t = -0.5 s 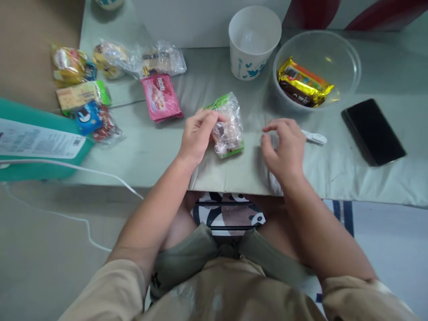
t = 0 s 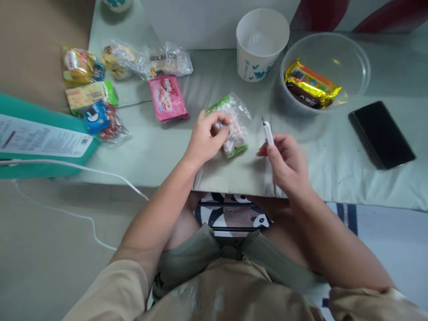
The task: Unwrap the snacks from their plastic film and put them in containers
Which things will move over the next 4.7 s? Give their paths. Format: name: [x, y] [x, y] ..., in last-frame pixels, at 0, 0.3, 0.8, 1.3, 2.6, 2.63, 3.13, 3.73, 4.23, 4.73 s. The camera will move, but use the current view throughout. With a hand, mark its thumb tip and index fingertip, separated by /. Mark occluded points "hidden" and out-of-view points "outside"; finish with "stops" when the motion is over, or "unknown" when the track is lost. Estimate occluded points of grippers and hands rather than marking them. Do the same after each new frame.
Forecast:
green-edged cracker packets: [229, 127] [240, 126] [240, 120] [233, 127] [247, 145] [246, 147] [245, 157] [241, 151] [250, 139] [280, 119]
clear plastic film: [232, 121] [246, 119] [246, 114] [236, 120] [247, 143] [245, 146] [237, 172] [233, 171] [226, 126] [233, 127]
white utility knife: [270, 138] [265, 135] [251, 135] [279, 128] [295, 138] stops
left hand: [228, 128]/[230, 126] [243, 147]/[246, 130] [237, 130]/[229, 129] [227, 132]/[216, 109] [218, 146]/[220, 151] [218, 150]/[219, 155] [220, 183]/[212, 191] [217, 162]/[207, 169] [211, 136]/[202, 142] [196, 128]/[193, 130]
right hand: [269, 142]/[266, 142] [261, 136]/[252, 136] [248, 146]/[248, 157] [279, 135]/[277, 134] [271, 151]/[267, 153] [272, 154]/[267, 156] [245, 192]/[249, 192] [245, 166]/[239, 161] [243, 158]/[247, 124] [286, 130]/[274, 124]

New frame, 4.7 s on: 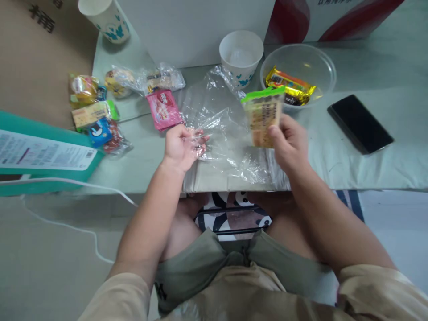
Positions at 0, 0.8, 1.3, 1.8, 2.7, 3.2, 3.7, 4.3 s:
green-edged cracker packets: [263, 117] [302, 73] stops
clear plastic film: [224, 129] [227, 128] [220, 125] [225, 129] [229, 146] [231, 151] [220, 145] [222, 151]
left hand: [192, 133]/[189, 135] [194, 129]/[189, 132] [205, 148]/[197, 126] [195, 133]/[176, 135] [189, 133]/[179, 140] [207, 142]/[204, 124] [175, 118]/[190, 113] [216, 151]/[219, 137]
right hand: [270, 126]/[260, 123] [257, 136]/[257, 120] [252, 166]/[249, 169] [274, 153]/[279, 155] [271, 154]/[286, 132] [252, 155]/[257, 128] [234, 144]/[247, 146] [229, 148]/[223, 137]

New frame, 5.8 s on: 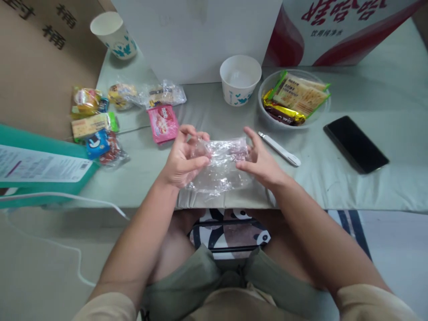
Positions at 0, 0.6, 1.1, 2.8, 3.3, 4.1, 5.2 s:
clear plastic film: [221, 164] [229, 172] [231, 144] hidden hidden hidden hidden
white utility knife: [280, 149] [280, 149] [280, 149] [280, 149] [270, 152] [244, 150] [270, 147]
pink wafer packets: [163, 123] [163, 123] [163, 123] [169, 125] [206, 141] [212, 140] [222, 162]
clear plastic film: [163, 123] [163, 123] [163, 123] [169, 125] [206, 141] [212, 140] [221, 162]
left hand: [210, 162]/[199, 137] [205, 155]/[209, 160] [224, 155]/[221, 145] [178, 130]/[169, 116] [194, 135]/[214, 138] [203, 139]/[202, 133] [208, 162]/[210, 150]
right hand: [231, 166]/[232, 139] [250, 156]/[244, 161] [240, 157]/[249, 157] [232, 151]/[229, 154] [269, 157]/[267, 143] [249, 154]/[241, 152] [272, 150]/[268, 146]

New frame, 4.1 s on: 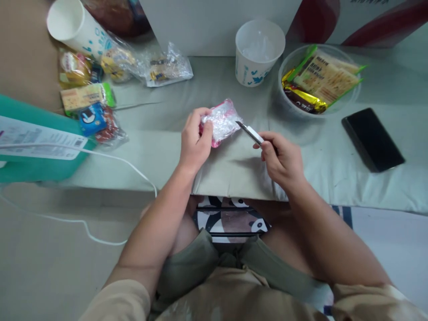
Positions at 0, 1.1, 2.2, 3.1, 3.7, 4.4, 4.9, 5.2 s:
white utility knife: [255, 136] [281, 136] [288, 140] stops
pink wafer packets: [221, 123] [228, 148] [232, 144] [234, 149] [237, 146] [235, 143] [249, 139] [313, 121]
clear plastic film: [221, 123] [227, 149] [232, 144] [230, 160] [223, 153] [231, 160] [230, 149] [236, 144]
left hand: [211, 121]/[209, 114] [214, 148]/[217, 135] [181, 125]/[174, 133] [201, 158]/[195, 152] [196, 136]/[207, 135] [229, 158]/[219, 129] [214, 156]/[209, 117] [210, 151]/[207, 120]
right hand: [261, 141]/[251, 139] [284, 139]/[279, 135] [276, 146]/[271, 151] [246, 179]/[238, 178] [238, 168]/[234, 139] [233, 160]/[238, 127] [247, 153]/[245, 126] [304, 125]/[332, 99]

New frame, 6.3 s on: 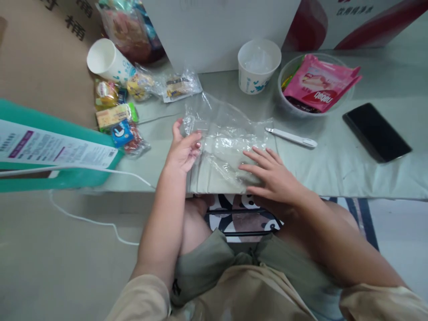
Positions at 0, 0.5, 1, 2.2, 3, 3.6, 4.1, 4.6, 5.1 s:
clear plastic film: [226, 141] [223, 137] [241, 137] [237, 152] [230, 147] [235, 148] [236, 159] [242, 143] [249, 146]
left hand: [203, 137]/[185, 118] [197, 138]/[191, 125] [185, 146]/[181, 127] [203, 149]/[195, 148] [191, 142]/[188, 148] [200, 148]/[191, 136] [206, 161]/[204, 131] [218, 135]/[230, 143] [229, 144]/[233, 138]
right hand: [247, 186]/[238, 170] [251, 166]/[245, 157] [276, 147]/[278, 148] [261, 161]/[273, 168] [269, 148]/[273, 158] [274, 142]/[283, 121] [235, 151]/[233, 146] [238, 156]/[244, 158] [262, 145]/[253, 147]

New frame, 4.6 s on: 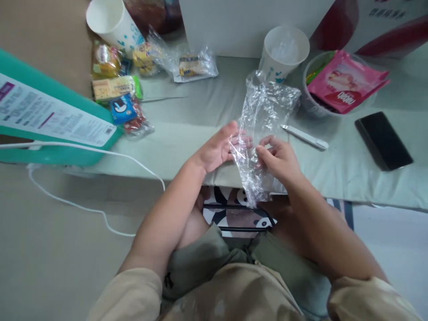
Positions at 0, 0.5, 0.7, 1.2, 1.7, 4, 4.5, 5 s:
clear plastic film: [259, 134] [265, 138] [271, 159] [261, 140] [264, 147] hidden hidden hidden
left hand: [239, 120]/[246, 133] [244, 134]/[249, 128] [245, 130]/[246, 140] [254, 141]/[248, 134] [246, 132]/[241, 140] [236, 101]/[238, 117] [225, 100]/[228, 118] [214, 99]/[219, 118]
right hand: [252, 147]/[257, 151] [280, 138]/[268, 140] [285, 135]/[278, 144] [272, 140]/[279, 116] [287, 140]/[276, 146] unknown

